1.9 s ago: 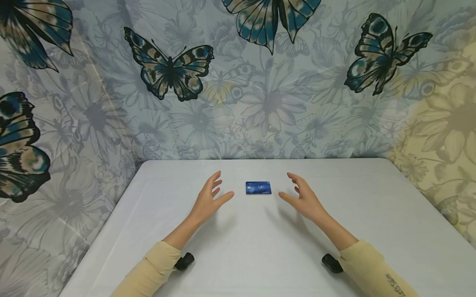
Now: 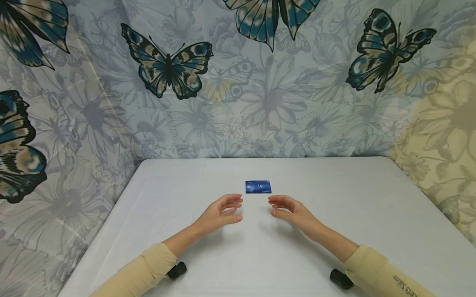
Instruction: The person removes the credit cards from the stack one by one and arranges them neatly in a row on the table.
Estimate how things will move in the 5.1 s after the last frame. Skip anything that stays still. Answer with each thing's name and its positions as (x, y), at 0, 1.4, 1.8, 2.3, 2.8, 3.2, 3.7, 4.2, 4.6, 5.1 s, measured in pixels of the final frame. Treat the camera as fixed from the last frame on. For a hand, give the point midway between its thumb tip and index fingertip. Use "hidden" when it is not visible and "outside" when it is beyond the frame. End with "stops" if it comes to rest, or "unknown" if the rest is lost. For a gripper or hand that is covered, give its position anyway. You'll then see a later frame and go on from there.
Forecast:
left hand: (248, 207) (254, 203) (255, 196) (253, 187) (253, 183) (254, 185) (254, 188) (255, 189) (255, 188) (254, 183)
right hand: (277, 207) (274, 203) (276, 196) (276, 186) (276, 182) (274, 185) (273, 187) (274, 188) (273, 187) (274, 184)

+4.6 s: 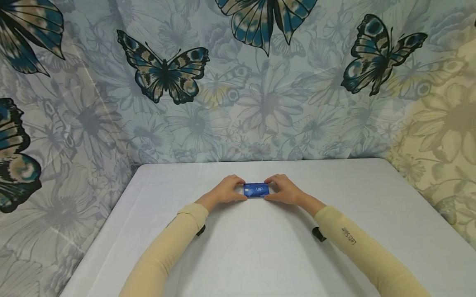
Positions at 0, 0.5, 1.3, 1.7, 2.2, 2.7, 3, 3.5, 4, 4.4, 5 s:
blue VIP card: (257, 190) (257, 186) (249, 184) (241, 188) (226, 197) (208, 211) (198, 218) (185, 225) (177, 228) stops
left hand: (253, 191) (252, 186) (244, 186) unknown
right hand: (271, 190) (272, 187) (265, 186) (257, 189) (244, 198) (224, 212) (215, 218) (201, 227) (193, 231) stops

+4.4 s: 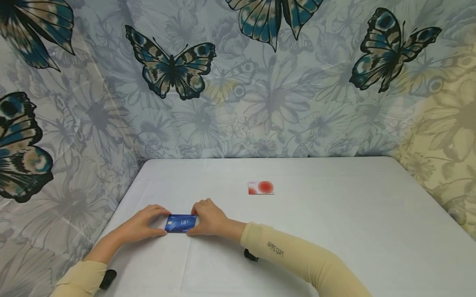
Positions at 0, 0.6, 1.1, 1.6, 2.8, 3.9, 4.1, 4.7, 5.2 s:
left hand: (174, 225) (174, 225) (174, 225) (186, 221) (246, 230) (262, 244) (264, 241) (264, 221) (263, 205)
right hand: (196, 226) (197, 227) (197, 227) (205, 223) (261, 226) (280, 238) (281, 237) (282, 218) (283, 203)

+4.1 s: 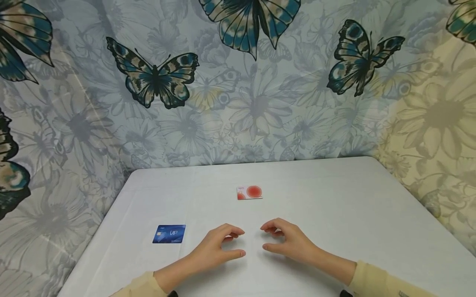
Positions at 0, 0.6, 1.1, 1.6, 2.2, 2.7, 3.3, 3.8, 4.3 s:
left hand: (252, 244) (252, 224) (251, 208) (248, 196) (246, 192) (246, 194) (247, 194) (247, 192) (246, 190)
right hand: (268, 238) (269, 220) (270, 205) (268, 194) (264, 192) stops

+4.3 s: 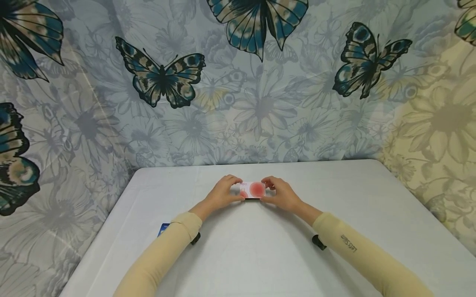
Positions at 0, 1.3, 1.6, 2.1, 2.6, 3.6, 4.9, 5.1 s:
white card with red circles: (253, 191) (246, 214) (243, 221) (232, 232) (218, 236) (203, 232) stops
left hand: (250, 191) (243, 215) (239, 223) (227, 234) (214, 238) (200, 233) stops
right hand: (268, 191) (263, 215) (260, 223) (249, 234) (235, 237) (220, 234) stops

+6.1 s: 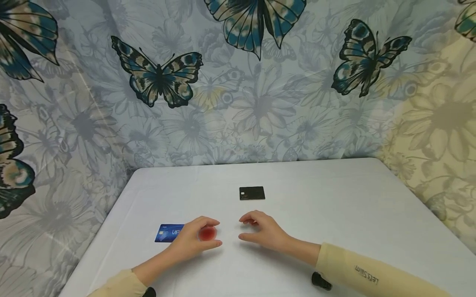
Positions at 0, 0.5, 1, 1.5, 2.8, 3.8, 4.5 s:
left hand: (227, 234) (253, 240) (262, 245) (260, 233) (251, 196) stops
right hand: (246, 231) (263, 238) (274, 240) (274, 230) (270, 195) stops

